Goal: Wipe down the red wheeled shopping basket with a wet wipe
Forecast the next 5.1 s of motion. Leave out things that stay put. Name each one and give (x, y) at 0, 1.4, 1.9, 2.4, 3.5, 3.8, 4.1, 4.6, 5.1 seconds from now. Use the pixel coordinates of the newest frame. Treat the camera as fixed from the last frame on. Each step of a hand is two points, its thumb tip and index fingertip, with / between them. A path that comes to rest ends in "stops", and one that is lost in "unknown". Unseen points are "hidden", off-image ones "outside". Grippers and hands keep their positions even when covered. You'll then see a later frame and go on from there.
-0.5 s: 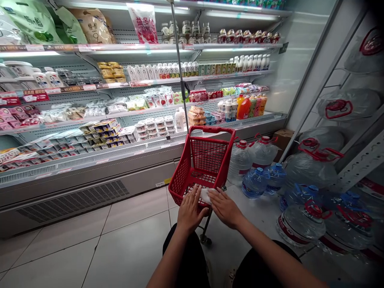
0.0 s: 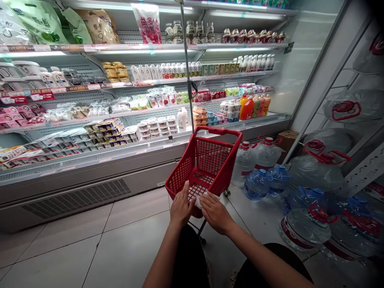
red wheeled shopping basket: (204, 170) (208, 175) (210, 174) (207, 177) (206, 176) (208, 174) (209, 171) (208, 168) (209, 171)
white wet wipe: (200, 201) (216, 179) (224, 181) (257, 164) (242, 168) (237, 165) (214, 180) (216, 176) (222, 176)
left hand: (195, 198)/(189, 182) (199, 199)/(195, 183) (221, 198)/(215, 180) (215, 197)/(211, 180) (216, 200)/(215, 183) (212, 199)/(209, 182) (204, 198)/(201, 181) (205, 201)/(198, 185) (199, 207)/(200, 190)
right hand: (202, 208)/(195, 202) (221, 191)/(213, 179) (227, 190)/(220, 178) (259, 175)/(256, 160) (249, 181)/(240, 168) (239, 177)/(235, 166) (221, 192)/(212, 181) (217, 188)/(212, 176) (221, 183)/(218, 178)

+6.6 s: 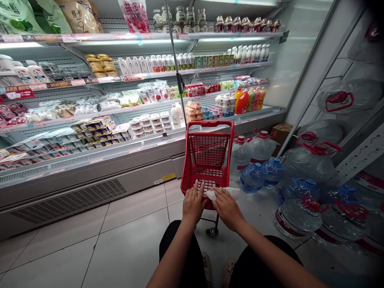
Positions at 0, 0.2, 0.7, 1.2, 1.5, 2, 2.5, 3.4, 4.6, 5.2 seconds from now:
red wheeled shopping basket: (208, 162) (209, 166) (213, 171) (213, 174) (209, 174) (207, 176) (210, 180) (218, 186) (223, 187) (225, 186)
white wet wipe: (212, 194) (224, 193) (217, 202) (249, 191) (236, 200) (255, 194) (261, 194) (246, 195) (256, 197) (248, 195)
left hand: (205, 198)/(205, 183) (211, 202)/(211, 186) (212, 209)/(210, 194) (230, 220)/(228, 202) (243, 233)/(243, 205) (221, 210)/(223, 188) (209, 200)/(211, 183) (216, 204)/(217, 183) (202, 204)/(204, 180) (203, 203)/(208, 186)
right hand: (215, 201)/(208, 190) (226, 200)/(220, 186) (219, 211)/(215, 195) (251, 197)/(248, 186) (238, 207)/(232, 193) (245, 200)/(242, 189) (260, 204)/(258, 189) (236, 202)/(234, 185) (244, 202)/(239, 191) (242, 201)/(239, 192)

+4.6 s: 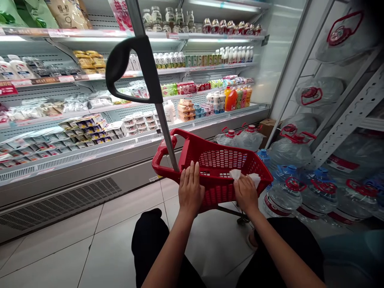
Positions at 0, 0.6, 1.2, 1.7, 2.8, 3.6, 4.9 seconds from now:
red wheeled shopping basket: (215, 170) (216, 170) (211, 171) (207, 171) (208, 169) (206, 168) (200, 163)
white wet wipe: (243, 177) (237, 176) (232, 180) (240, 176) (244, 182) (243, 182) (224, 198)
left hand: (196, 185)/(198, 163) (198, 185)/(201, 169) (190, 185)/(193, 168) (188, 183)/(191, 169) (189, 183)/(192, 169) (193, 186)/(195, 165) (201, 190)/(204, 172)
right hand: (233, 182)/(229, 174) (232, 182)/(229, 176) (226, 186)/(227, 179) (237, 182)/(234, 176) (239, 184)/(234, 171) (238, 185)/(234, 171) (231, 206)/(222, 191)

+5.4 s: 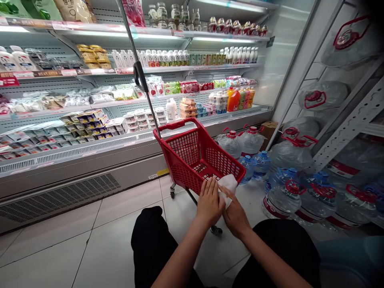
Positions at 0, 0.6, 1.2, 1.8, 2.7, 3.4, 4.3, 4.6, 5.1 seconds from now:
red wheeled shopping basket: (199, 160) (197, 160) (197, 162) (199, 165) (202, 167) (206, 166) (205, 171) (205, 169) (200, 175)
white wet wipe: (227, 186) (225, 188) (220, 191) (222, 192) (207, 196) (205, 189) (261, 163) (236, 170) (275, 158)
left hand: (218, 195)/(216, 179) (216, 195)/(208, 177) (209, 198)/(201, 179) (204, 199)/(200, 181) (208, 201)/(197, 181) (197, 199)/(196, 181) (197, 191)/(197, 175) (226, 186)/(225, 168) (230, 189)/(231, 170)
right hand: (223, 202)/(220, 186) (218, 200)/(213, 188) (219, 208)/(214, 192) (223, 200)/(216, 186) (207, 210)/(198, 195) (211, 198)/(203, 181) (260, 177)/(257, 159) (239, 182)/(231, 166) (275, 172)/(271, 154)

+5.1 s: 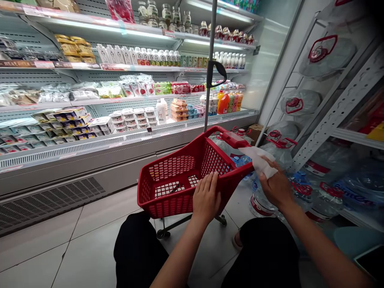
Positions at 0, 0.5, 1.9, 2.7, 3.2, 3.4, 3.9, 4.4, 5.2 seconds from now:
red wheeled shopping basket: (189, 178) (186, 180) (196, 167) (197, 167) (195, 166) (194, 164) (193, 163) (192, 165) (197, 163)
white wet wipe: (260, 160) (251, 156) (204, 176) (213, 171) (212, 168) (197, 186) (200, 174) (208, 172) (224, 182)
left hand: (218, 192)/(219, 173) (223, 192)/(227, 171) (188, 194)/(189, 176) (186, 197)/(184, 179) (191, 197)/(187, 179) (194, 199)/(187, 178) (186, 194)/(184, 176) (183, 196)/(182, 179) (187, 191)/(191, 179)
right hand: (260, 174)/(256, 157) (251, 168)/(250, 151) (207, 185)/(201, 171) (214, 182)/(208, 166) (213, 179)/(207, 163) (201, 198)/(193, 181) (203, 187)/(196, 170) (211, 183)/(204, 168) (223, 193)/(220, 178)

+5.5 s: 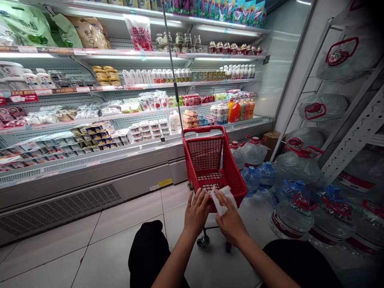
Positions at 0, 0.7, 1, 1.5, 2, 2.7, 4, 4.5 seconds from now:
red wheeled shopping basket: (212, 170) (211, 174) (207, 172) (203, 177) (198, 177) (200, 183) (205, 183) (205, 185)
white wet wipe: (223, 199) (250, 189) (240, 205) (246, 195) (230, 197) (212, 191) (209, 191) (216, 193)
left hand: (207, 205)/(210, 194) (221, 216)/(224, 206) (228, 219)/(231, 200) (216, 198)/(218, 184) (213, 199)/(214, 183) (207, 199)/(208, 183) (203, 194)/(201, 176) (199, 195)/(197, 175)
right hand: (222, 213)/(217, 192) (251, 202)/(251, 184) (242, 219)/(239, 199) (247, 208)/(248, 191) (233, 208)/(233, 189) (213, 202)/(210, 183) (204, 201)/(203, 183) (216, 201)/(213, 185)

